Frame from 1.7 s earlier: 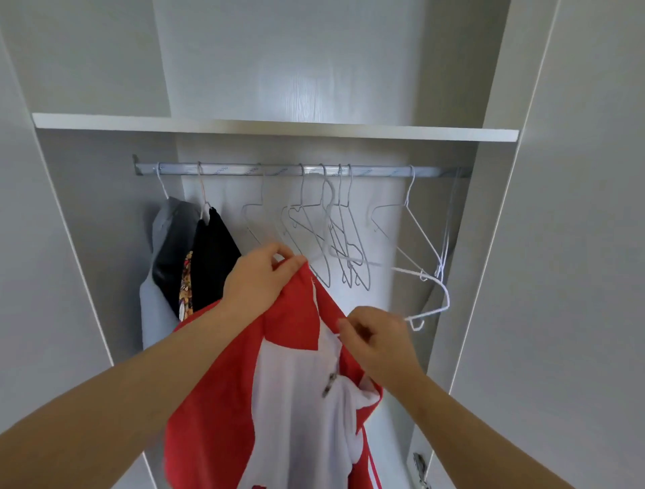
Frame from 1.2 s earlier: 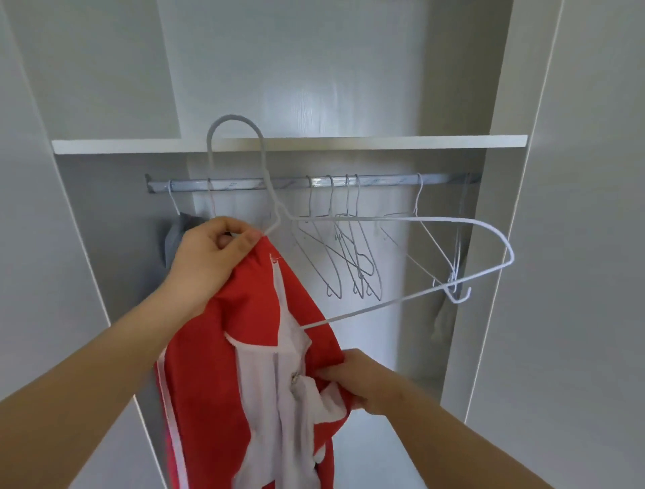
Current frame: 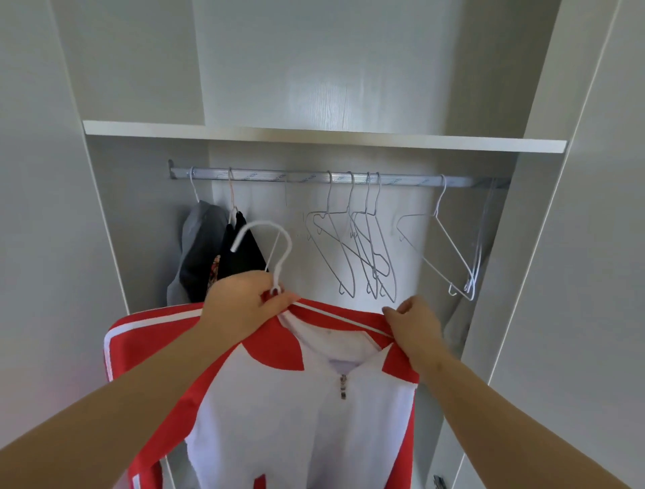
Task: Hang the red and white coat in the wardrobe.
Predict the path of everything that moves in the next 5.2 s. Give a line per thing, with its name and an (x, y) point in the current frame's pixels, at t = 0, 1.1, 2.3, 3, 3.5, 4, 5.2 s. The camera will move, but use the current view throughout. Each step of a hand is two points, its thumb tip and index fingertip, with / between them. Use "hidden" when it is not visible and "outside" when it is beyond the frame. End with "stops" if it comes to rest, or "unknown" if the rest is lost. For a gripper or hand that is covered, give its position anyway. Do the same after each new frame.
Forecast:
red and white coat: (287, 398) (322, 413) (326, 413) (328, 395) (260, 342) (258, 320) (262, 288)
white hanger: (282, 302) (344, 326) (328, 332) (295, 318) (245, 270) (253, 243) (262, 210)
black garment with colorful print: (237, 257) (237, 257) (237, 257) (237, 257) (197, 292) (196, 289) (232, 297)
left hand: (300, 290)/(274, 298) (321, 315)/(316, 306) (312, 320)/(309, 320) (234, 307)/(246, 303) (210, 265)/(222, 257) (212, 252)/(220, 239) (230, 239)/(232, 231)
right hand: (386, 306)/(395, 310) (377, 296)/(373, 317) (393, 322)/(407, 355) (331, 353)/(335, 360) (256, 285)/(245, 293) (260, 261)/(252, 265) (261, 231)/(261, 235)

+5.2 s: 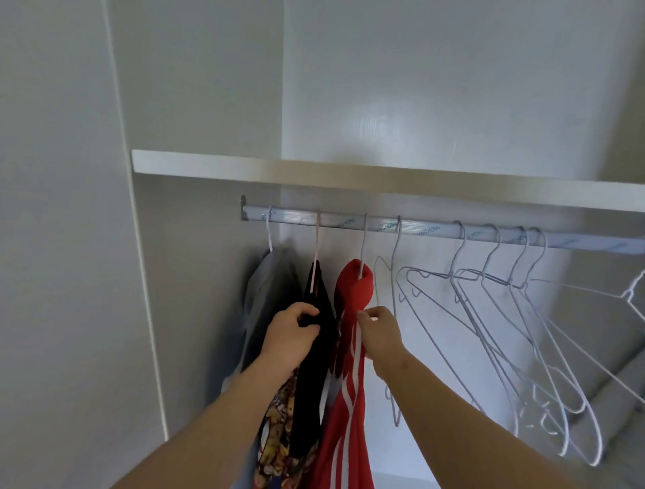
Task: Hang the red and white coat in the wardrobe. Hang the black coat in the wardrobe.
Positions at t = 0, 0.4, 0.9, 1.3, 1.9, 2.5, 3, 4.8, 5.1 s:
red and white coat: (348, 388) (341, 445) (341, 445) hidden hidden hidden hidden hidden hidden
black garment with colorful print: (300, 388) (282, 420) (282, 420) hidden hidden hidden hidden hidden hidden
left hand: (316, 321)/(320, 309) (343, 357)/(346, 346) outside unknown
right hand: (360, 310)/(358, 314) (366, 368)/(361, 369) outside unknown

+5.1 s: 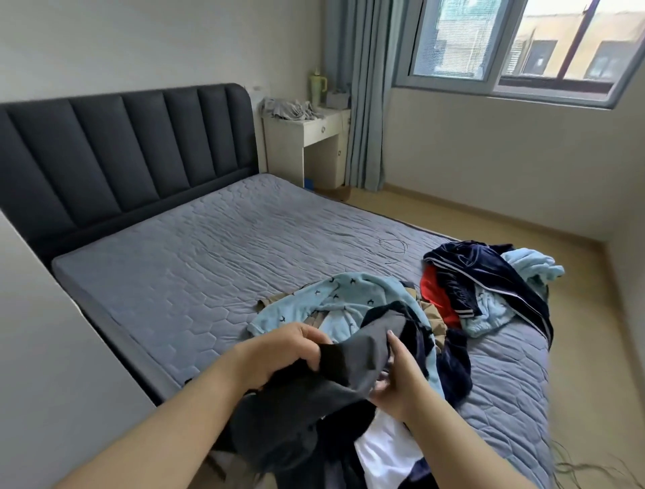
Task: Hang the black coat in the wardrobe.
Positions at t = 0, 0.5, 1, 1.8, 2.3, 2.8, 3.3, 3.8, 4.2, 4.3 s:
black coat: (312, 398) (314, 417) (316, 409) (344, 264) (336, 236) (327, 410) (332, 439) (342, 379) (304, 313) (286, 291)
left hand: (314, 370)/(332, 367) (302, 374)/(310, 384) (312, 357)/(325, 348) (317, 169)/(317, 112) (299, 80)/(297, 69) (323, 371)/(330, 353) (323, 401)/(344, 385) (322, 310)/(325, 304) (230, 200)/(237, 205) (188, 173)/(200, 178)
right hand: (374, 335)/(362, 350) (304, 395)/(277, 383) (371, 334)/(343, 357) (384, 127)/(365, 92) (419, 119)/(400, 89) (360, 342)/(352, 371) (383, 403)/(376, 410) (371, 281)/(379, 292) (304, 254)/(308, 235) (300, 223)/(300, 218)

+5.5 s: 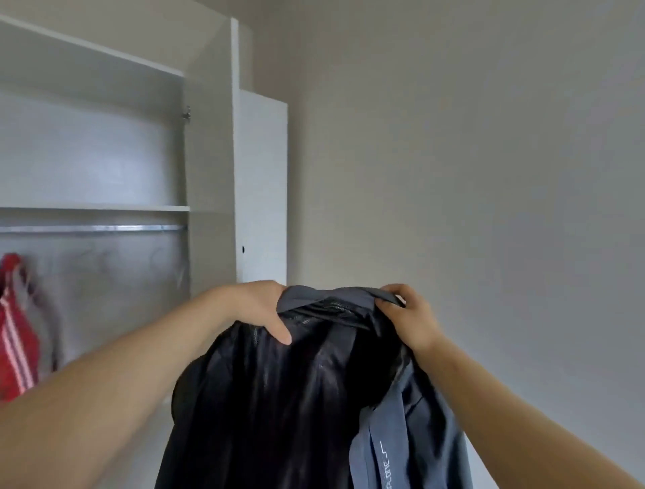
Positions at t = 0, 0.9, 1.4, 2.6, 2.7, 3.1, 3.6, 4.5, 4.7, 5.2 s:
black coat: (312, 398) (65, 344) (42, 311) outside outside outside outside (5, 354) (5, 365) (18, 345)
white hanger: hidden hidden (15, 261) (15, 261) (15, 261) (9, 269) (7, 266) (19, 304) (25, 306) (37, 305)
left hand: (290, 344)/(301, 318) outside/(8, 324) outside outside outside outside outside outside outside (19, 305)/(35, 294)
right hand: (376, 300)/(375, 296) (124, 278)/(117, 278) (88, 261)/(83, 263) outside outside outside outside (70, 308)/(65, 309) (78, 312)/(76, 311) (68, 306)/(65, 303)

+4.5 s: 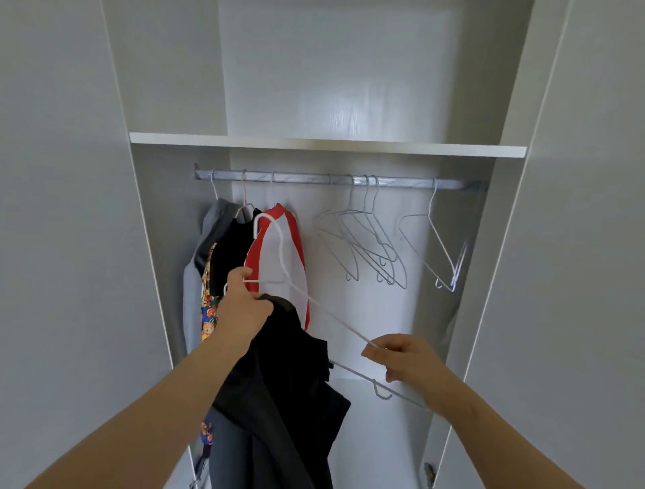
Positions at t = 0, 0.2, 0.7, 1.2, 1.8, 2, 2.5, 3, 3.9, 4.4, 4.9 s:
black coat: (277, 398) (277, 424) (294, 427) (294, 398) (265, 385) (245, 383) (252, 414) (284, 385) (273, 350) (237, 359) (227, 361)
white hanger: (297, 313) (304, 326) (321, 337) (398, 335) (406, 346) (416, 364) (350, 379) (367, 341) (343, 238) (324, 263) (316, 253)
left hand: (266, 308)/(254, 270) (267, 331)/(254, 271) (300, 335)/(320, 321) (262, 286)/(269, 266) (266, 273)/(266, 283) (240, 271)/(241, 277) (306, 291)/(311, 290) (315, 309)/(325, 273) (287, 188)/(289, 177) (266, 207)/(268, 198) (256, 201)/(255, 194)
right hand: (361, 349)/(357, 355) (380, 377)/(382, 387) (368, 368)/(367, 366) (422, 279)/(407, 309) (433, 305)/(441, 338) (425, 322)/(437, 359) (342, 323)/(343, 358) (365, 296)/(365, 321) (353, 388)/(349, 361) (335, 377)/(325, 386) (325, 400)/(317, 397)

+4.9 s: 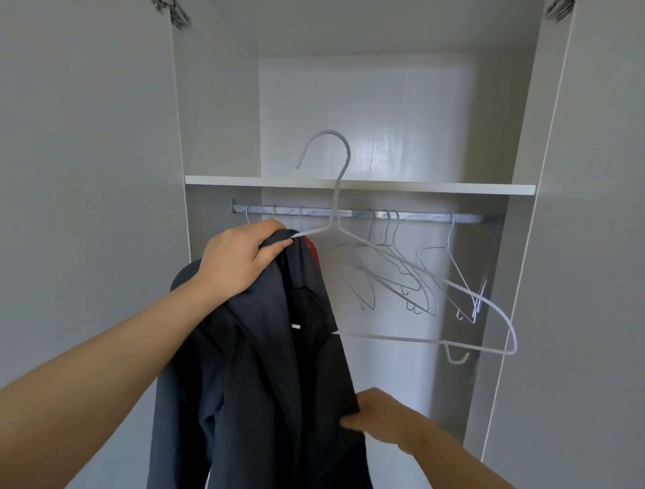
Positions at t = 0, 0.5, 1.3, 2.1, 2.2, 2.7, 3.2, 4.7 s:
red and white coat: (311, 252) (311, 252) (311, 252) (311, 252) (311, 252) (311, 252) (311, 252) (276, 263)
black coat: (257, 368) (282, 393) (322, 383) (335, 403) (337, 405) (347, 394) (354, 402) (318, 318)
white hanger: (335, 277) (296, 316) (344, 312) (360, 342) (355, 350) (367, 330) (369, 326) (324, 265)
left hand: (287, 232)/(286, 227) (253, 269)/(237, 273) (301, 293)/(290, 282) (278, 290)/(283, 292) (283, 294)/(291, 296) (330, 304)/(340, 274) (338, 296)/(335, 286) (284, 265)/(291, 263)
right hand: (341, 414)/(335, 412) (399, 324)/(396, 338) (342, 308)/(355, 319) (380, 316)/(395, 328) (373, 322)/(390, 332) (384, 304)/(400, 317) (404, 308)/(433, 335) (327, 275)/(323, 282)

